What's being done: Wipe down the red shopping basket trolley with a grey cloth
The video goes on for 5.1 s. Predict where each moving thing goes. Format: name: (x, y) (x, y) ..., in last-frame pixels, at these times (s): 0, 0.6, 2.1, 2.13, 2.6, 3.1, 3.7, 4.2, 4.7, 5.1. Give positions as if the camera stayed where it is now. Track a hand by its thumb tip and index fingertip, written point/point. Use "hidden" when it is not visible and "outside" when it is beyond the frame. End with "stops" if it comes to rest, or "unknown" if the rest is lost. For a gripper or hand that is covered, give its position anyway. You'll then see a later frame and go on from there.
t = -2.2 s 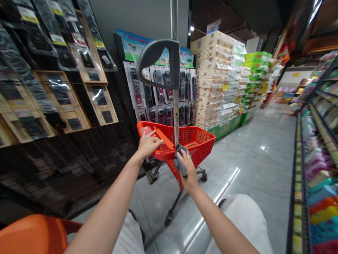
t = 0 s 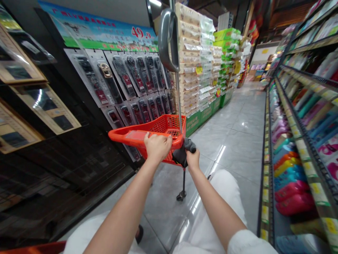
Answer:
grey cloth: (184, 152) (186, 158) (186, 174) (186, 174) (185, 163) (187, 148) (186, 142) (185, 145) (196, 143) (197, 143)
left hand: (171, 137)/(170, 145) (174, 136)/(165, 147) (175, 137)/(166, 149) (175, 137)/(166, 149) (175, 136)/(166, 148) (174, 137)/(166, 148) (173, 135)/(166, 147) (173, 134)/(166, 146) (185, 132)/(182, 138) (137, 127)/(138, 131)
right hand: (185, 149)/(185, 148) (184, 161)/(183, 154) (186, 169)/(189, 171) (186, 168)/(189, 170) (186, 159)/(188, 158) (186, 141)/(186, 137) (185, 139)/(185, 139) (182, 141)/(184, 139) (192, 138)/(193, 133) (195, 139)/(195, 135)

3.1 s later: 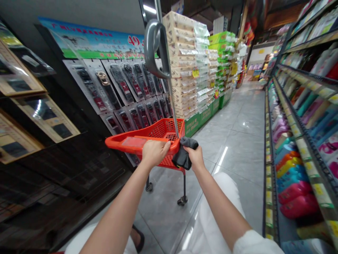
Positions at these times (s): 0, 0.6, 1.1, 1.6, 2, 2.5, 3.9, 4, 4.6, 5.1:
red shopping basket trolley: (158, 143) (158, 143) (157, 145) (161, 144) (162, 143) (165, 144) (166, 143) (167, 145) (169, 144) (175, 142)
grey cloth: (184, 152) (183, 146) (181, 149) (192, 147) (194, 147) (200, 140) (190, 137) (180, 141) (202, 135) (171, 152)
left hand: (170, 141)/(163, 152) (169, 140)/(163, 152) (169, 138)/(163, 151) (181, 136)/(179, 142) (133, 133)/(136, 137) (141, 137)/(140, 144) (148, 140)/(148, 149) (150, 140)/(150, 148) (154, 141)/(155, 149) (155, 134)/(163, 145)
right hand: (183, 145)/(183, 141) (182, 143)/(182, 143) (179, 145)/(181, 143) (189, 141)/(189, 137) (191, 142)/(192, 139) (197, 135)/(198, 130) (190, 138)/(189, 132) (179, 143)/(178, 135) (201, 137)/(201, 126) (170, 156)/(164, 146)

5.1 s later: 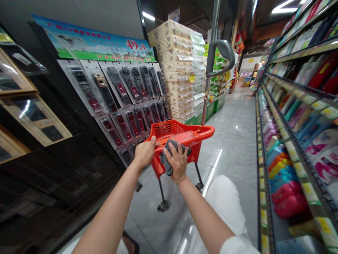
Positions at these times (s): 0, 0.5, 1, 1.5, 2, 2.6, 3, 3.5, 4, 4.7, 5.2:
grey cloth: (170, 155) (199, 133) (195, 133) (174, 151) (214, 128) (200, 138) (189, 144) (193, 142) (197, 141) (189, 149) (215, 144)
left hand: (154, 137)/(162, 148) (160, 136)/(165, 145) (157, 137)/(162, 146) (156, 137)/(161, 147) (157, 137)/(160, 147) (157, 136)/(162, 145) (160, 137)/(165, 146) (161, 135)/(168, 145) (170, 140)/(176, 147) (164, 147)/(170, 144) (183, 155)/(184, 151)
right hand: (169, 159)/(164, 149) (197, 135)/(193, 127) (192, 136)/(189, 129) (170, 155)/(167, 145) (211, 122)/(209, 120) (196, 142)/(199, 132) (189, 148)/(187, 136) (192, 144)/(189, 134) (195, 141)/(193, 135) (190, 149)/(186, 140) (210, 145)/(206, 138)

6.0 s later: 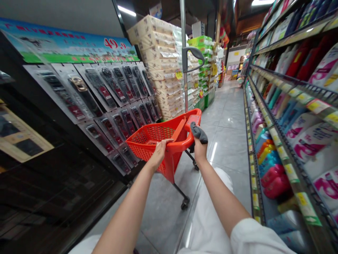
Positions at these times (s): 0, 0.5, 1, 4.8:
grey cloth: (199, 133) (182, 149) (175, 175) (176, 157)
left hand: (165, 140)/(174, 142) (156, 134)/(176, 141) (175, 144)/(176, 140) (170, 141)/(177, 141)
right hand: (194, 135)/(193, 127) (175, 154)/(168, 145) (176, 177)/(173, 168) (178, 154)/(175, 152)

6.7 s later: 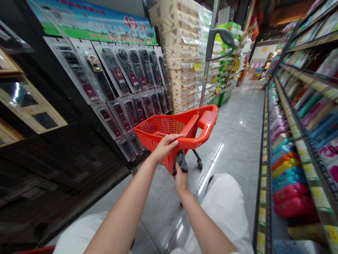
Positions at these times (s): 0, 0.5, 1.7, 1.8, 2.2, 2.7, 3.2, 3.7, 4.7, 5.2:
red shopping basket trolley: (170, 138) (168, 136) (167, 141) (169, 141) (172, 141) (174, 144) (169, 151) (160, 166) (161, 178) (158, 174)
grey cloth: (181, 162) (177, 167) (206, 141) (206, 139) (209, 130) (202, 137) (177, 157) (186, 154) (166, 132) (136, 132)
left hand: (180, 142)/(185, 137) (178, 137)/(185, 137) (169, 148)/(176, 135) (173, 148)/(178, 135) (174, 149)/(181, 136) (162, 154)/(165, 150) (147, 149)/(152, 148) (139, 153)/(135, 148) (126, 157)/(127, 156) (124, 158)/(126, 158)
right hand: (177, 161)/(181, 153) (174, 163)/(179, 155) (200, 142)/(193, 132) (201, 141)/(194, 132) (201, 134)/(200, 132) (194, 142)/(192, 138) (170, 161)/(170, 158) (179, 161)/(178, 159) (171, 133)/(164, 126) (132, 136)/(130, 131)

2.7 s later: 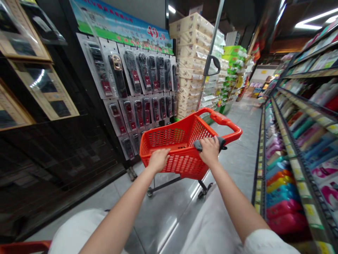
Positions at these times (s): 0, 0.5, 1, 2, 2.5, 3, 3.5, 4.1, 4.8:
red shopping basket trolley: (181, 147) (176, 153) (166, 167) (166, 179) (164, 174) (164, 177) stops
grey cloth: (209, 144) (184, 160) (192, 158) (175, 135) (146, 131) (172, 134) (142, 132) (175, 133) (191, 131)
left hand: (169, 156)/(171, 152) (156, 149)/(159, 148) (147, 151)/(142, 146) (135, 153)/(135, 153) (133, 154)/(133, 154) (134, 154)/(132, 154) (127, 156)/(128, 155) (135, 140)/(128, 143) (136, 139)/(131, 142)
right hand: (201, 148)/(199, 144) (177, 163)/(177, 160) (186, 164)/(185, 161) (180, 136)/(174, 128) (143, 134)/(140, 129) (174, 137)/(170, 130) (143, 137)/(139, 130) (176, 137)/(174, 130) (196, 141)/(188, 132)

